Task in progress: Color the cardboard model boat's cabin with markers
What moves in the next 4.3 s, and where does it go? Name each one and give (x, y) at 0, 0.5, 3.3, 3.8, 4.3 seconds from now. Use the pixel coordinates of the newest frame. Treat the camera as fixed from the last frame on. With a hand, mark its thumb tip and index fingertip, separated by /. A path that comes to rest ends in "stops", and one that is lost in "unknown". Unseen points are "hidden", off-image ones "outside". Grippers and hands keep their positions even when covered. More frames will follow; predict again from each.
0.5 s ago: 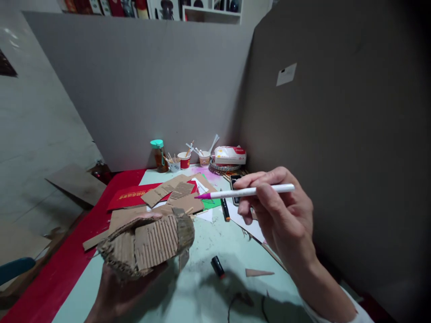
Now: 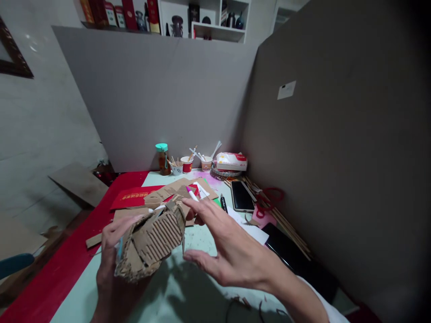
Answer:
white marker cap: hidden hidden (194, 298) outside outside
cardboard model boat: (152, 240) (164, 251) (160, 318) stops
right hand: (184, 259)/(180, 204) (200, 246)/(170, 224) (192, 292)/(192, 299) outside outside

